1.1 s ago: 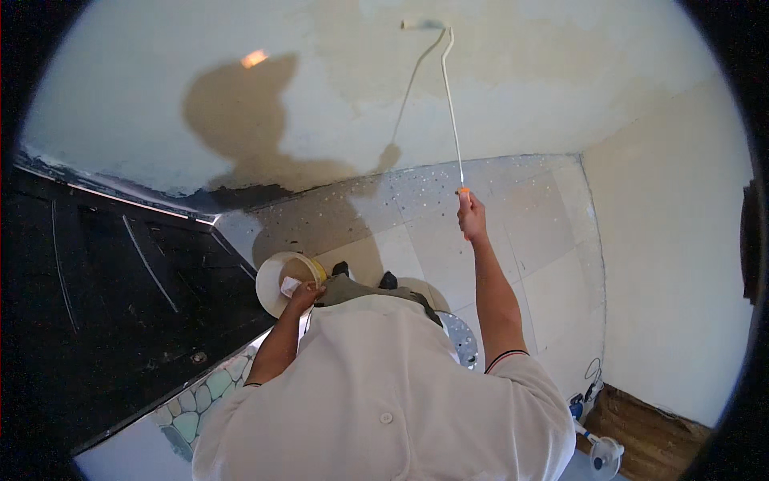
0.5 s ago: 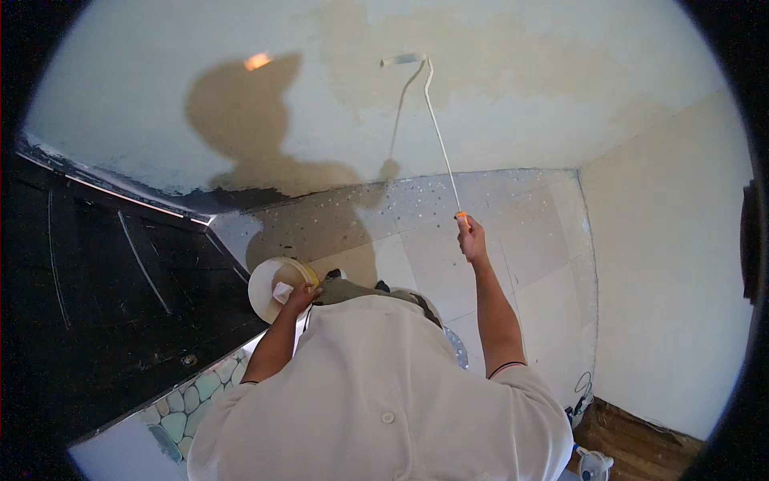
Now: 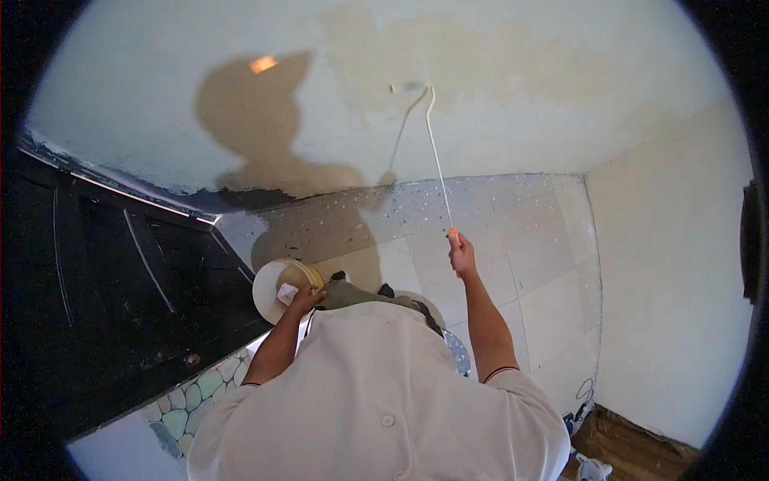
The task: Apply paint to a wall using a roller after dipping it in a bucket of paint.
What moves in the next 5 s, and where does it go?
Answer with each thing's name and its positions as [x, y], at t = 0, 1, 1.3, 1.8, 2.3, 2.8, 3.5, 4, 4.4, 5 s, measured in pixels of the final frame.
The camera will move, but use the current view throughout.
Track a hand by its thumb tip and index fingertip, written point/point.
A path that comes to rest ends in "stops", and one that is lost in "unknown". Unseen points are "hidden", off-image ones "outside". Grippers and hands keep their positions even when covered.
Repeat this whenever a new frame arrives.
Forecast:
long-handled paint roller with orange grip: [437, 160] [447, 263] [468, 301] [488, 323] [516, 332] [525, 361] [522, 400] [503, 440] [490, 455] [469, 470]
left hand: [325, 296]/[315, 290] [327, 258]/[325, 254] [360, 226]/[356, 223] [445, 240]/[449, 230] [461, 236]/[457, 236] [555, 264]/[555, 261] [568, 343]/[566, 341] [570, 373]/[570, 368] [558, 425]/[556, 422] [515, 465]/[512, 464]
right hand: [450, 233]/[446, 237] [437, 309]/[429, 319] [438, 331]/[431, 341] [449, 344]/[446, 350] [472, 347]/[474, 353] [490, 361]/[486, 368] [503, 387]/[497, 390] [502, 416]/[493, 419] [506, 428]/[496, 429] [492, 444]/[485, 444]

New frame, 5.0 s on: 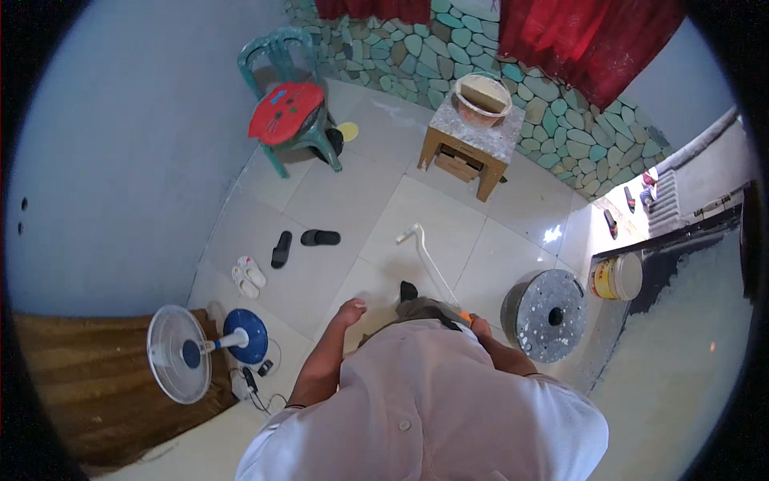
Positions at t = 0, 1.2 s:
long-handled paint roller with orange grip: [433, 267] [503, 97]
left hand: [363, 310]/[361, 306] [358, 191]/[361, 190]
right hand: [465, 323]/[468, 316] [507, 165]/[517, 163]

